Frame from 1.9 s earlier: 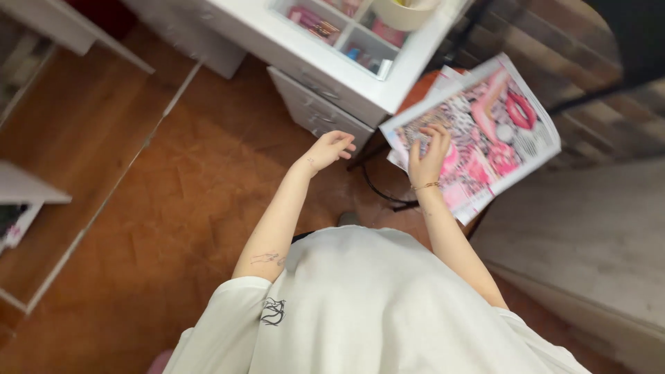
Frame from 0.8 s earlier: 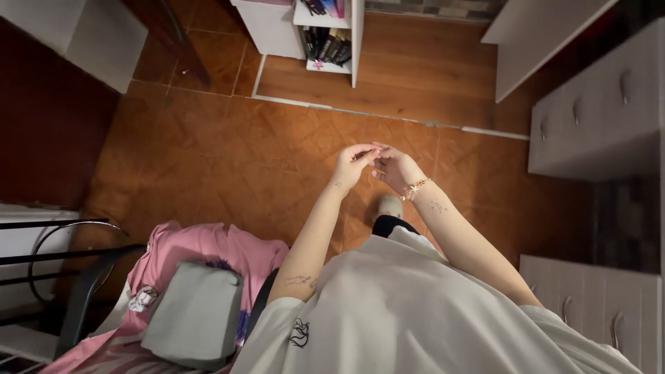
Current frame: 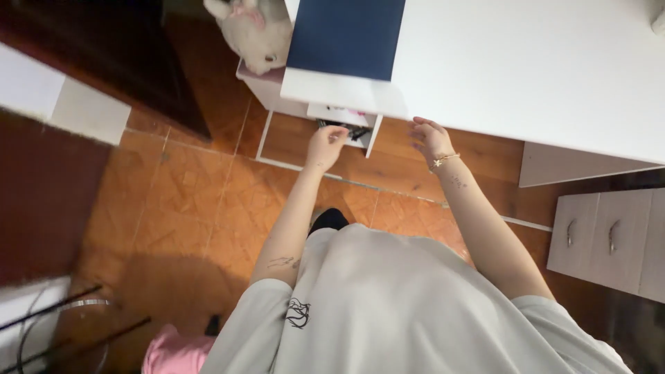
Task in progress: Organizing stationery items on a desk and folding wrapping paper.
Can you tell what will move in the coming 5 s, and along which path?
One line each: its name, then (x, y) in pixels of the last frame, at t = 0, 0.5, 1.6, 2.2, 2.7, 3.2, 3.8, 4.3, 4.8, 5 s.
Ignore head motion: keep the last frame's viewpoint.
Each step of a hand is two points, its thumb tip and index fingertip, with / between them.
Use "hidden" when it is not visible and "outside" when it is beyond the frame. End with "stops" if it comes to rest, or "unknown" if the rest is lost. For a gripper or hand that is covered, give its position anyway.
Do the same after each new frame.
navy blue folder: (346, 33) (358, 33) (417, 373) outside outside outside outside outside stops
left hand: (346, 134)/(344, 130) (324, 79)/(306, 59) (411, 315)/(404, 302) outside outside outside outside outside outside outside
right hand: (417, 126)/(414, 119) (401, 68)/(419, 76) outside outside outside outside outside outside outside outside

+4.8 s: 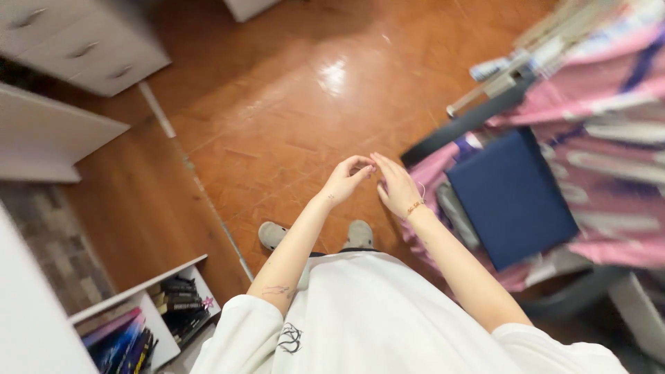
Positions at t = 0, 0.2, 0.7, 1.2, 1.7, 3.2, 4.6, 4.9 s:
left hand: (369, 168)/(373, 161) (275, 188)/(279, 182) (76, 279)/(84, 271) outside outside outside outside outside
right hand: (378, 180)/(375, 152) (291, 203)/(285, 201) (93, 276)/(93, 270) (4, 250)/(9, 245) outside outside outside outside

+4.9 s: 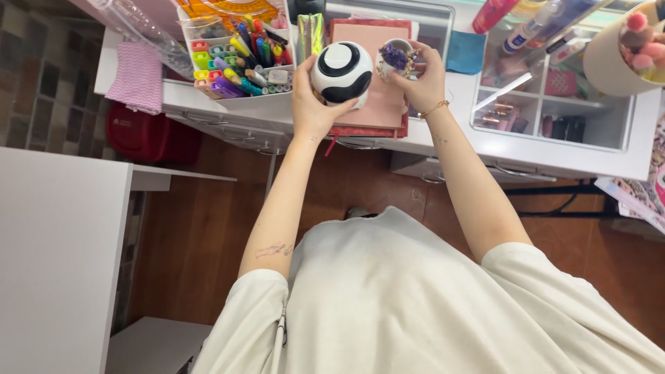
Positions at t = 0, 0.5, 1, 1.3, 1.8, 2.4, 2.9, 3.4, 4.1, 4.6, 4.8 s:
black and white astronaut figure: (342, 74) (349, 73) (370, 52) (370, 52) hidden hidden hidden hidden hidden hidden hidden
small white cup with purple flowers: (398, 60) (391, 57) (417, 41) hidden hidden hidden hidden hidden hidden hidden hidden
left hand: (355, 98)/(313, 56) (354, 105)/(305, 62) (264, 146)/(241, 127) (172, 212)/(158, 204) (118, 320)/(119, 315) (70, 305)/(73, 300) outside outside outside outside outside
right hand: (388, 74)/(407, 42) (380, 74)/(402, 36) (432, 106)/(429, 107) (343, 124)/(343, 127) (147, 270)/(127, 234) (93, 262)/(71, 240) outside outside outside outside outside

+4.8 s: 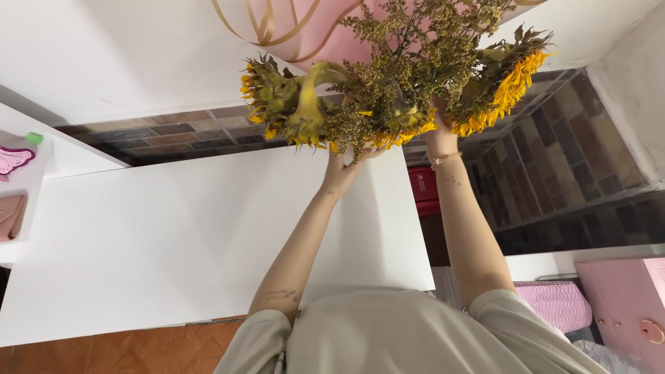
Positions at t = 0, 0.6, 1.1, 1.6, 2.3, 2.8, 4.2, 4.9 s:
yellow vase of sunflowers: (376, 108) (368, 112) (361, 121) (367, 115) (362, 108) (367, 111) stops
pink gold-edged wrapping paper: (348, 29) (348, 29) (348, 29) (445, 54) (409, 16) (584, 99) (278, 220) (188, 185)
left hand: (366, 151)/(356, 133) (373, 144)/(362, 131) (363, 154)/(356, 137) (347, 151)/(330, 131) (340, 156)/(328, 143) (357, 174)/(356, 164) (262, 230)/(256, 216) (204, 238)/(204, 218)
right hand: (428, 112)/(431, 95) (391, 125)/(391, 110) (376, 147)/(392, 124) (512, 77)/(489, 64) (470, 40)/(471, 35) (660, 128)/outside (341, 234)/(345, 232) (230, 217)/(219, 194)

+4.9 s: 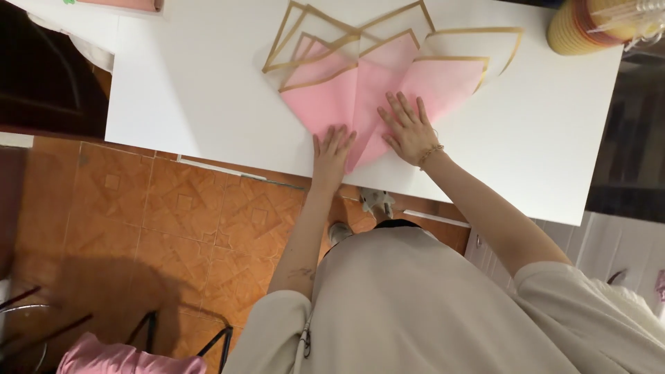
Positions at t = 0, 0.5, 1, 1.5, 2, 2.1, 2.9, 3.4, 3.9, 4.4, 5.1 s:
pink gold-edged wrapping paper: (379, 88) (366, 72) (360, 73) (359, 82) (365, 80) (364, 79) (321, 84) (327, 67) (323, 70) (328, 72) (334, 96)
left hand: (344, 153)/(352, 131) (367, 167)/(368, 135) (359, 173)/(361, 138) (362, 175)/(364, 145) (354, 155)/(354, 146) (348, 155)/(348, 145) (319, 150)/(297, 134) (314, 149)/(305, 137) (314, 147)/(297, 126) (317, 137)/(306, 136) (325, 137)/(312, 119)
right hand: (384, 137)/(379, 107) (377, 128)/(369, 91) (377, 82)/(370, 46) (340, 49)/(333, 15) (416, 125)/(397, 107) (412, 114)/(393, 101) (305, 93)/(295, 81) (303, 139)/(278, 124) (295, 58)/(277, 30) (377, 102)/(379, 105) (350, 122)/(352, 111)

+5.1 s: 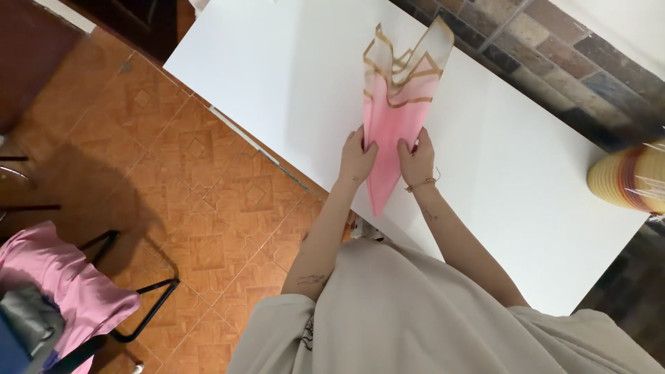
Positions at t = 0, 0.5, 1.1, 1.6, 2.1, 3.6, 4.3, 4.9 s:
pink gold-edged wrapping paper: (395, 112) (372, 111) (317, 134) (314, 121) (306, 119) (314, 150) (319, 160) (325, 162)
left hand: (373, 143)/(369, 122) (383, 142)/(383, 137) (325, 146)/(328, 144) (310, 139)/(325, 141) (348, 154)/(344, 142) (329, 160)/(325, 140) (324, 149)/(312, 123) (317, 150)/(302, 126)
right hand: (401, 140)/(406, 132) (372, 170)/(381, 134) (393, 184)/(385, 165) (378, 190)/(375, 170) (367, 191)/(361, 193) (372, 181)/(379, 200) (384, 190)/(396, 212) (314, 182)/(334, 146)

